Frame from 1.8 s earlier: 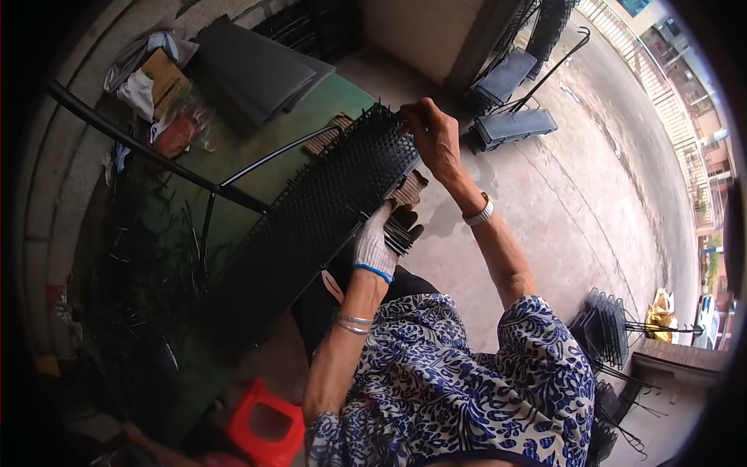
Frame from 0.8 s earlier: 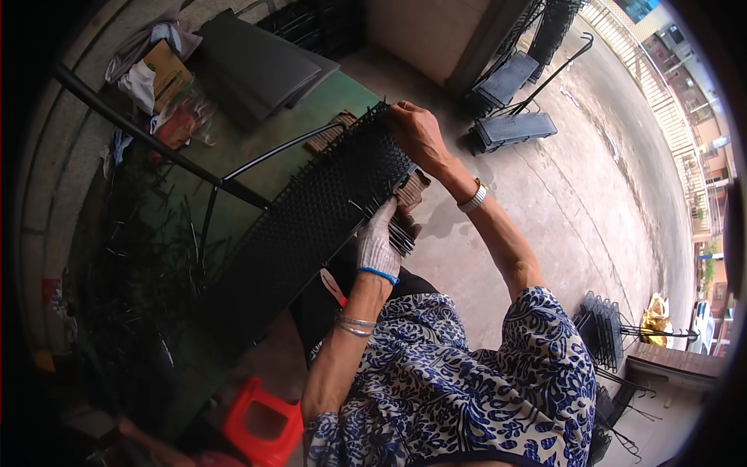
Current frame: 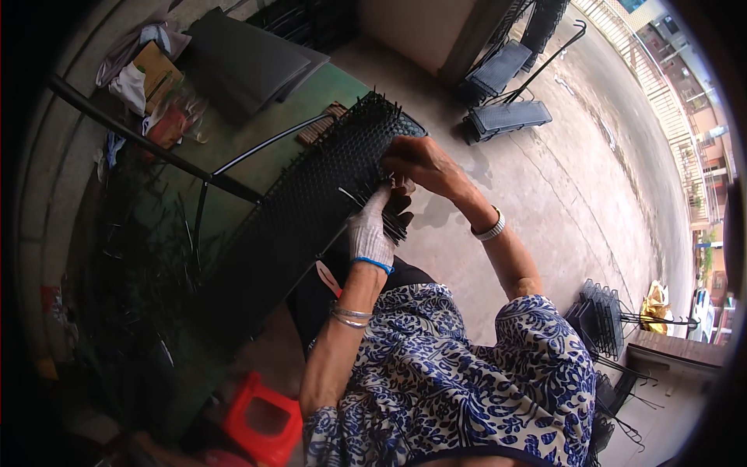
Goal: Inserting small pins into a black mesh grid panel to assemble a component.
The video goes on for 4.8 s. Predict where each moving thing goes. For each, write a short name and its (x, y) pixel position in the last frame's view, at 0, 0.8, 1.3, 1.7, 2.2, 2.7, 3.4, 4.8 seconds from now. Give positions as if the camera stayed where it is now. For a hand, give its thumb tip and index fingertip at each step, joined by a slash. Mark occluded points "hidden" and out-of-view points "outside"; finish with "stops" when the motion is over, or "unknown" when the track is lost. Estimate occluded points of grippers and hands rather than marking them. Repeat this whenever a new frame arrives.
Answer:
black pin: (383, 175) (391, 103) hidden hidden hidden hidden hidden hidden
right hand: (387, 164)/(391, 166) (400, 100)/(399, 98) (388, 108)/(390, 103) (391, 136)/(392, 128) (418, 96)/(418, 94) (398, 115)/(397, 103) (428, 95)/(428, 93) (423, 90)/(428, 89)

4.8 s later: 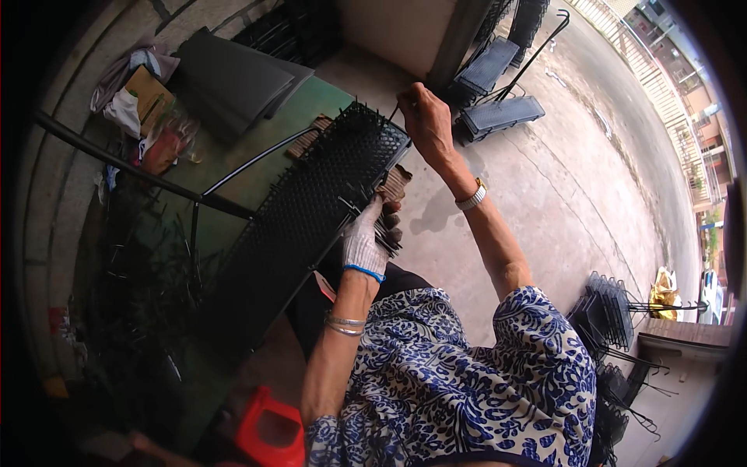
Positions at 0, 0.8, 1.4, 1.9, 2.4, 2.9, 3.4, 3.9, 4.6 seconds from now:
black pin: hidden hidden hidden hidden hidden hidden (368, 193) (379, 180) (377, 118)
right hand: (402, 96)/(407, 95) (387, 118)/(394, 113) (372, 175)/(372, 178) (377, 111)/(374, 106) (370, 120)/(363, 114) (366, 173)/(364, 167) (370, 179)/(371, 180) (385, 156)/(386, 160) (384, 112)/(383, 111)

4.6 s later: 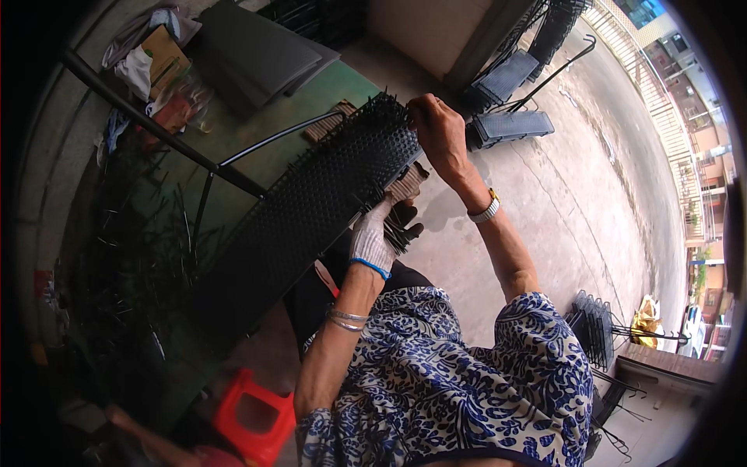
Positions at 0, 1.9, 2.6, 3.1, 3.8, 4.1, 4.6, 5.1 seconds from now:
black pin: hidden hidden (393, 185) (420, 129) hidden hidden hidden hidden
right hand: (415, 108)/(414, 106) (396, 114)/(395, 104) (399, 174)/(400, 174) (436, 121)/(440, 123) (404, 112)/(408, 109) (395, 113)/(401, 111) (413, 117)/(419, 112) (447, 110)/(450, 110)

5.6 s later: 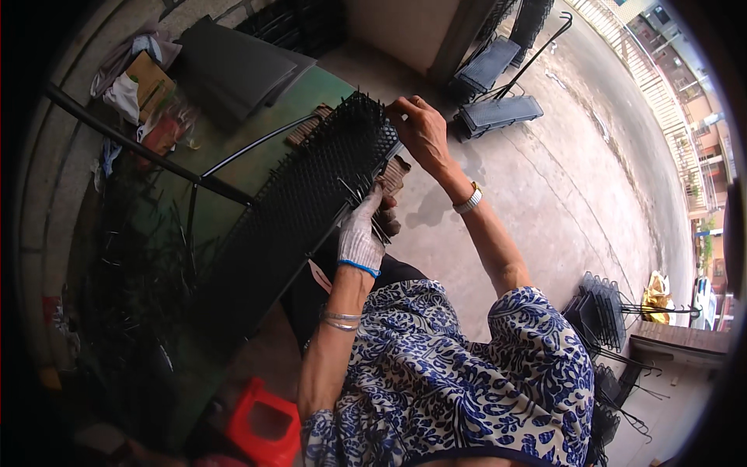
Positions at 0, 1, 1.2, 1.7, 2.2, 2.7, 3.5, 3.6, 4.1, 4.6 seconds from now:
black pin: hidden hidden hidden (377, 180) (388, 169) (391, 108) hidden hidden hidden hidden
right hand: (392, 113)/(393, 111) (415, 101)/(415, 98) (400, 113)/(400, 110) (381, 173)/(381, 172) (406, 140)/(404, 140) (402, 103)/(402, 100) (390, 112)/(388, 107) (389, 113)/(389, 107) (395, 116)/(394, 113) (376, 169)/(377, 170)

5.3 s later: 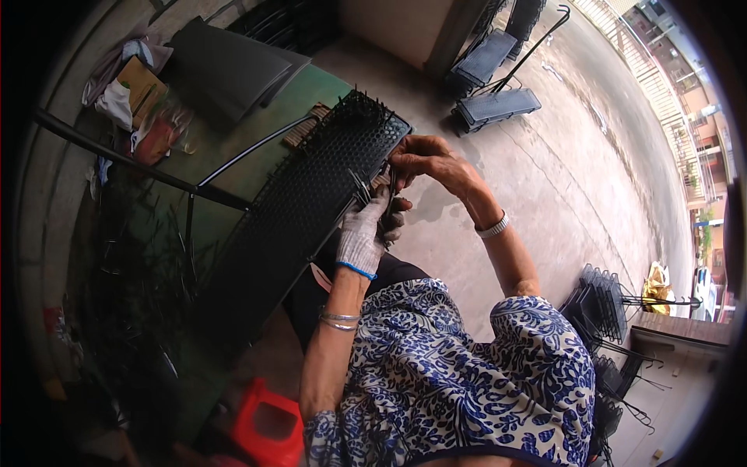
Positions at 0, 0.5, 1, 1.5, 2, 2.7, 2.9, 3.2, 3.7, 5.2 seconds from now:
bunch of black pins: (373, 207) (374, 216) (373, 223) (370, 221) (370, 223) (372, 226) (369, 226) (367, 214) (376, 215) (374, 226)
black pin: (392, 182) (400, 143) (397, 112) (387, 109) hidden hidden hidden hidden hidden hidden
black pin: hidden hidden hidden hidden hidden (410, 134) (408, 106) (394, 111) hidden hidden
left hand: (385, 185)/(393, 190) (382, 185)/(386, 183) (365, 190)/(378, 186) (362, 193)/(372, 188) (363, 190)/(371, 190) (370, 189)/(378, 191) (360, 194)/(368, 194) (365, 191)/(371, 193) (383, 188)/(390, 188) (365, 194)/(373, 190)
right hand: (395, 158)/(394, 164) (420, 116)/(419, 118) (407, 92)/(408, 91) (395, 114)/(397, 109) (407, 115)/(403, 106) (427, 112)/(428, 112) (427, 88)/(429, 86) (401, 104)/(401, 103) (381, 164)/(384, 163) (410, 105)/(411, 105)

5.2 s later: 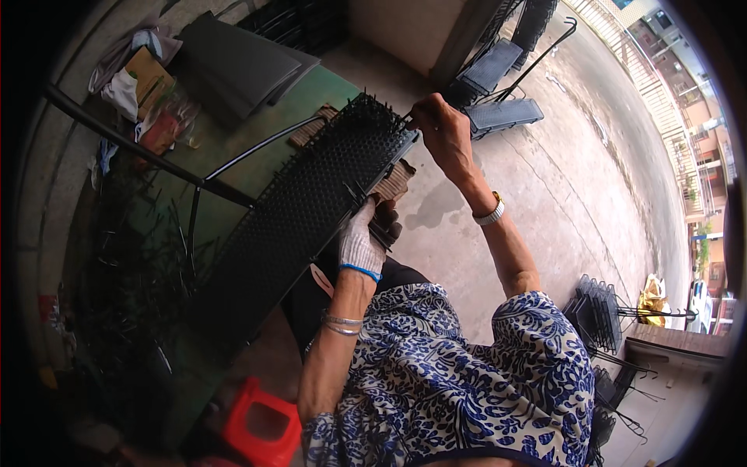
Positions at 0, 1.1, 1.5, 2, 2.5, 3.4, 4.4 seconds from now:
bunch of black pins: (377, 229) (376, 217) (376, 211) (370, 206) (379, 207) (369, 207) (368, 220)
black pin: hidden hidden (395, 188) (406, 122) hidden hidden hidden
left hand: (370, 196)/(378, 193) (376, 191)/(385, 190) (388, 194)/(392, 194) (373, 197)/(378, 200) (388, 193)/(393, 194) (369, 203)/(374, 205) (378, 202)/(385, 200)
right hand: (419, 111)/(420, 111) (403, 124)/(404, 112) (400, 164)/(399, 162) (413, 117)/(414, 116) (410, 129)/(417, 122) (428, 112)/(429, 112) (376, 180)/(375, 178)

